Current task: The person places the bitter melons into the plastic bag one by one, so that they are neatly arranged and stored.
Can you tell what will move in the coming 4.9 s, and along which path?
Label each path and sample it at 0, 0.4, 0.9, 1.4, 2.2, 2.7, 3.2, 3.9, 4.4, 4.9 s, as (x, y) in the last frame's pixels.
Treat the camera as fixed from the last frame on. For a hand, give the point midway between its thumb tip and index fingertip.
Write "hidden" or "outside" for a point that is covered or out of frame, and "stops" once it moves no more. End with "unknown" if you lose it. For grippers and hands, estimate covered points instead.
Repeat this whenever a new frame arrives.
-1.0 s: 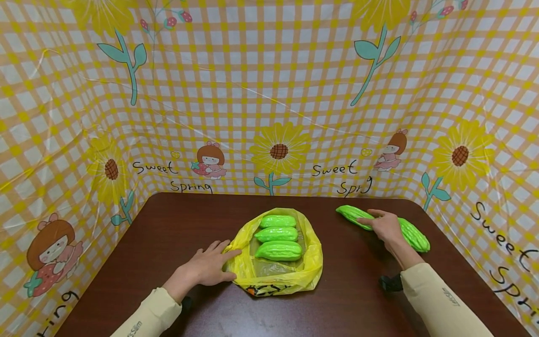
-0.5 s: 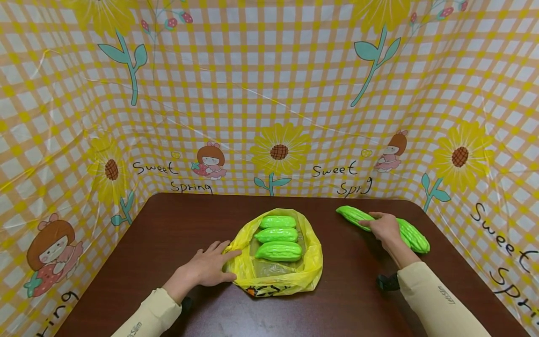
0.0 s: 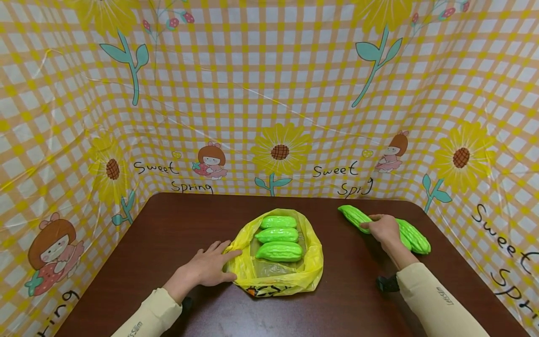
green bitter melon: (357, 219) (357, 220) (356, 220) (352, 219) (338, 220) (326, 222) (315, 225) (298, 237) (286, 245) (281, 256)
right hand: (377, 221) (377, 222) (376, 223) (372, 221) (359, 219) (349, 220) (338, 225) (322, 234) (310, 241) (304, 252)

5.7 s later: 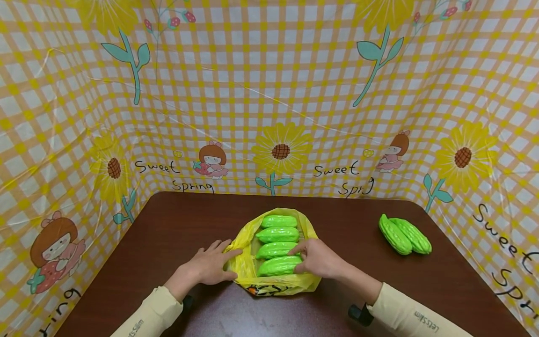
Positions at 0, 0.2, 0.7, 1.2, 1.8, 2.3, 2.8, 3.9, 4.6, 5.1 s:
right hand: (305, 262) (305, 263) (305, 262) (308, 258) (331, 243) (355, 234) (381, 228) (411, 231) (412, 236) (412, 237)

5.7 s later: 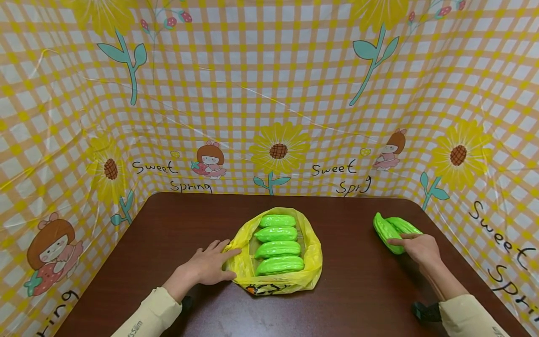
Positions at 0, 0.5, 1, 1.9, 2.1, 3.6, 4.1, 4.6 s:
green bitter melon: (388, 234) (380, 234) (380, 234) (365, 228) (359, 225) (304, 214) (289, 215) (281, 218)
right hand: (406, 236) (398, 236) (399, 236) (383, 229) (377, 226) (325, 214) (310, 215) (302, 216)

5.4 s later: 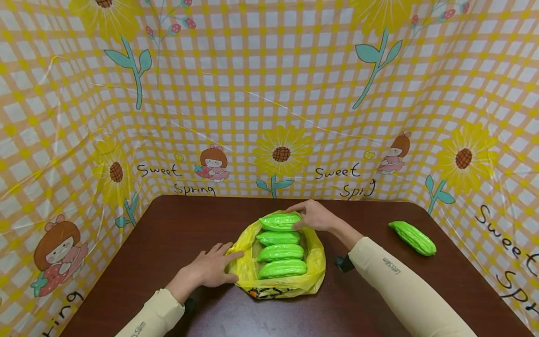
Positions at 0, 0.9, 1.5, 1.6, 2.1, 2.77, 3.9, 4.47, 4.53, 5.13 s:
green bitter melon: (414, 238) (414, 238) (414, 238) (414, 238) (414, 238) (414, 238) (413, 237) (412, 237) (411, 237) (393, 229)
right hand: (302, 219) (340, 213) (376, 215) (381, 216) (402, 220) (426, 228) (436, 239) (436, 238) (435, 237) (416, 229)

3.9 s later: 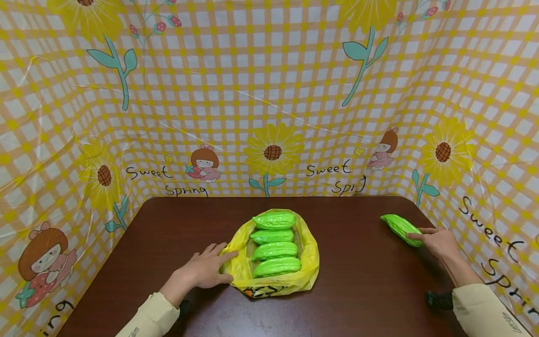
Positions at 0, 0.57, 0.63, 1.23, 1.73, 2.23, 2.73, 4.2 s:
green bitter melon: (402, 229) (401, 230) (400, 230) (382, 222) (364, 218) (345, 216) (325, 217) (277, 234)
right hand: (424, 230) (423, 229) (423, 229) (404, 221) (383, 218) (366, 217) (348, 217) (301, 230)

